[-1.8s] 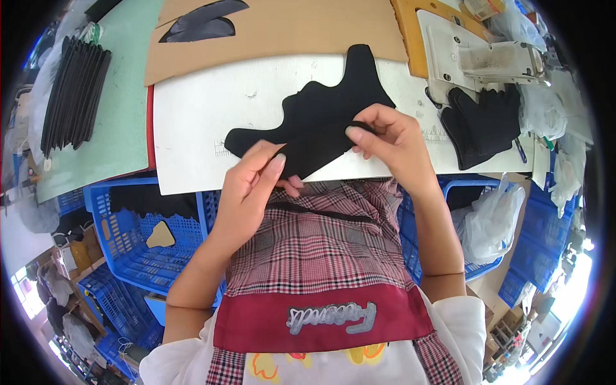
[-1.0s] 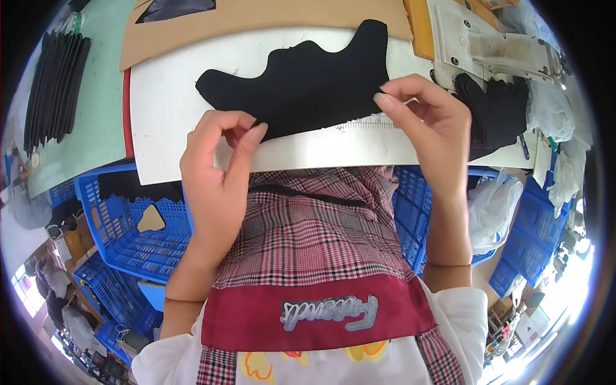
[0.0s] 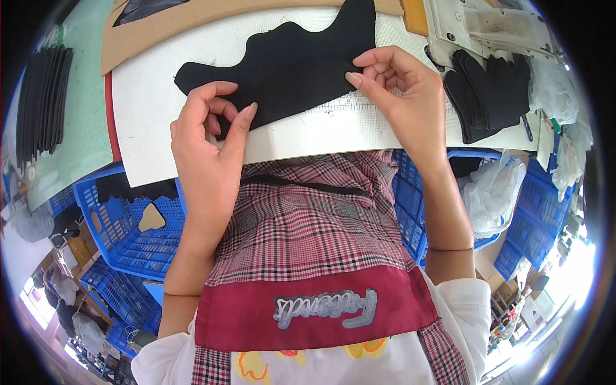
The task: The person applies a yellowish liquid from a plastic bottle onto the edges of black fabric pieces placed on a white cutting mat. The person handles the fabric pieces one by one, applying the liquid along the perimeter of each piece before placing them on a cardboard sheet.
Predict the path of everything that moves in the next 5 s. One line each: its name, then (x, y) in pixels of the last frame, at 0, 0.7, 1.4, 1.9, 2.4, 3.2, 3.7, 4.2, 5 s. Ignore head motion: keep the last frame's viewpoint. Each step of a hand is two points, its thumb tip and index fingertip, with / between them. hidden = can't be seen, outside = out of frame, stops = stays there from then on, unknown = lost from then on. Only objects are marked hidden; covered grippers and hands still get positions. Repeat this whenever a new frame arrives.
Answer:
large wavy-edged black fabric piece: (284, 65) (284, 65) (290, 62) (326, 127) hidden hidden hidden hidden hidden
small curved black strip: (295, 90) (296, 89) (312, 83) (338, 157) hidden hidden hidden hidden hidden
large wavy-edged black fabric piece: (494, 89) (494, 89) (494, 89) (494, 89) (463, 83) (299, 79) stops
small curved black strip: (152, 9) (152, 9) (152, 9) (152, 9) (152, 9) (152, 9) (152, 9) outside outside
left hand: (247, 112)/(234, 92) (242, 106)/(228, 73) (287, 179)/(252, 110) (301, 171)/(322, 140) unknown
right hand: (355, 79)/(360, 65) (356, 81)/(361, 66) (273, 173)/(276, 100) (479, 108)/(493, 98) (461, 128)/(460, 88) outside outside outside outside

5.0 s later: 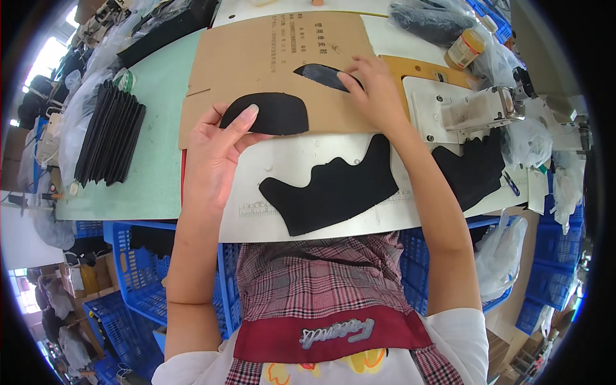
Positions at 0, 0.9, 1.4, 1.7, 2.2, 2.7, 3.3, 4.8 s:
large wavy-edged black fabric piece: (332, 190) (332, 190) (332, 190) (332, 190) (332, 190) (332, 190) (320, 183) (323, 209)
small curved black strip: (269, 113) (331, 195) (340, 197) (337, 197) (337, 198) (337, 198) (332, 201) hidden
left hand: (251, 110)/(249, 101) (290, 190)/(288, 185) (303, 210)/(296, 194) (303, 210)/(296, 194) (300, 210)/(294, 193) (302, 210)/(295, 193) (374, 240)/(365, 188) (315, 222)/(328, 198)
right hand: (342, 78)/(351, 68) (374, 188)/(376, 180) (377, 190)/(381, 178) (376, 192)/(379, 179) (375, 195)/(378, 183) (374, 194)/(378, 183) (378, 191)/(381, 182) (473, 177)/(477, 160)

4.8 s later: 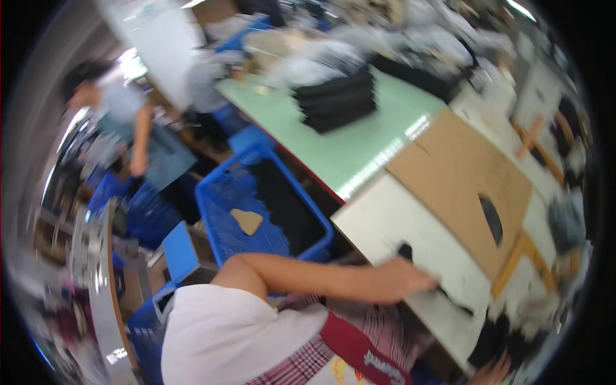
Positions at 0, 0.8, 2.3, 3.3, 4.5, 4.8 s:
large wavy-edged black fabric piece: (433, 281) (341, 81) hidden hidden hidden hidden
small curved black strip: (492, 218) (492, 218) (427, 290) (432, 284) stops
left hand: (412, 288)/(431, 282) (331, 82)/(330, 66) (402, 284)/(406, 280) (409, 270)/(410, 261) (411, 271)/(415, 258) (410, 270)/(414, 257)
right hand: (501, 352)/(513, 342) (474, 250)/(486, 235) (451, 298)/(456, 295) stops

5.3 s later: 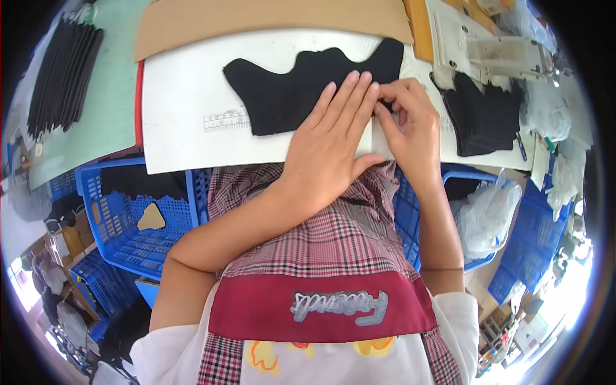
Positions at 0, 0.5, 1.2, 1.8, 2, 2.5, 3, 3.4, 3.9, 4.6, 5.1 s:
large wavy-edged black fabric piece: (310, 89) (313, 87) (41, 70) hidden hidden hidden hidden hidden hidden hidden hidden
stack of black fabric pieces: (65, 77) (65, 77) (65, 77) (72, 87) (79, 112) (91, 165) (110, 225) (163, 230) (133, 219) (137, 202) hidden
left hand: (373, 158)/(374, 90) (303, 171)/(284, 114) unknown
right hand: (380, 108)/(379, 93) (338, 144)/(361, 101) (229, 92)/(220, 65) unknown

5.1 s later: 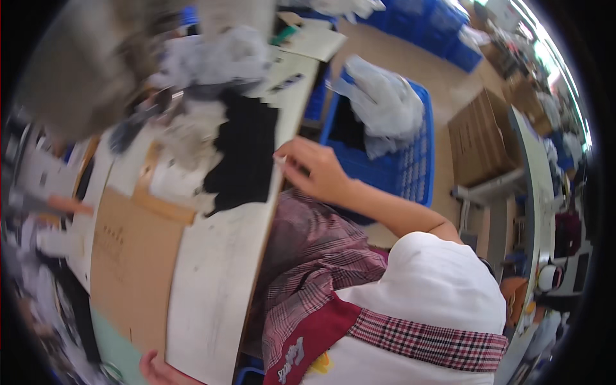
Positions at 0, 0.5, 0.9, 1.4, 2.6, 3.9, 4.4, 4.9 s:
stack of black fabric pieces: (346, 125) (346, 125) (346, 125) (346, 125) (345, 127) (275, 178) (243, 240) (237, 132)
white plastic bag: (383, 104) (383, 104) (403, 109) (378, 97) stops
left hand: (157, 362)/(150, 354) (284, 233)/(282, 212) (301, 219)/(302, 201) (286, 215)/(287, 204) (288, 225)/(287, 219) (273, 214)/(252, 203) (255, 263)/(220, 236) (265, 148)/(215, 113)
right hand: (283, 169)/(280, 160) (369, 137)/(356, 125) (409, 117)/(410, 115) (330, 166)/(331, 161) (358, 124)/(355, 128) (332, 206)/(311, 171) (274, 257)/(259, 199) (250, 112)/(260, 100)

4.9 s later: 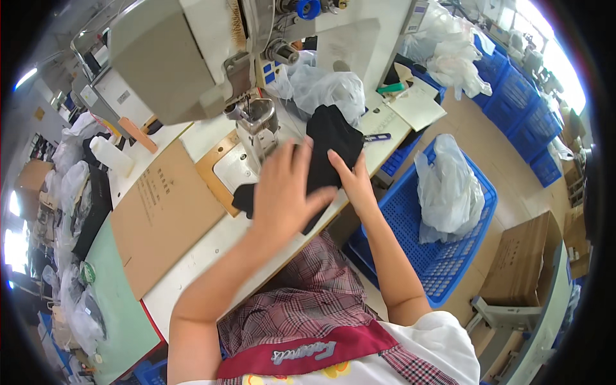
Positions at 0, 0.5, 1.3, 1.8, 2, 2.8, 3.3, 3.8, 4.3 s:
stack of black fabric pieces: (313, 168) (299, 171) stops
clear plastic bag of dark strips: (322, 91) (322, 91) (309, 89) (313, 85) (317, 77) (334, 87) (390, 71) (381, 189) (159, 266)
left hand: (330, 195)/(302, 140) (332, 209)/(327, 154) (230, 272)/(221, 255) (253, 268)/(243, 245) (268, 260)/(258, 232) (330, 243)/(318, 204) (337, 253)/(324, 219) (289, 302)/(240, 234) (130, 279)/(119, 279)
right hand: (332, 153)/(346, 143) (352, 143)/(357, 128) (327, 78)/(328, 68) (320, 46)/(322, 32) (321, 29)/(325, 19) (328, 76)/(322, 65) (422, 57)/(410, 32) (390, 159)/(382, 122) (195, 248)/(186, 236)

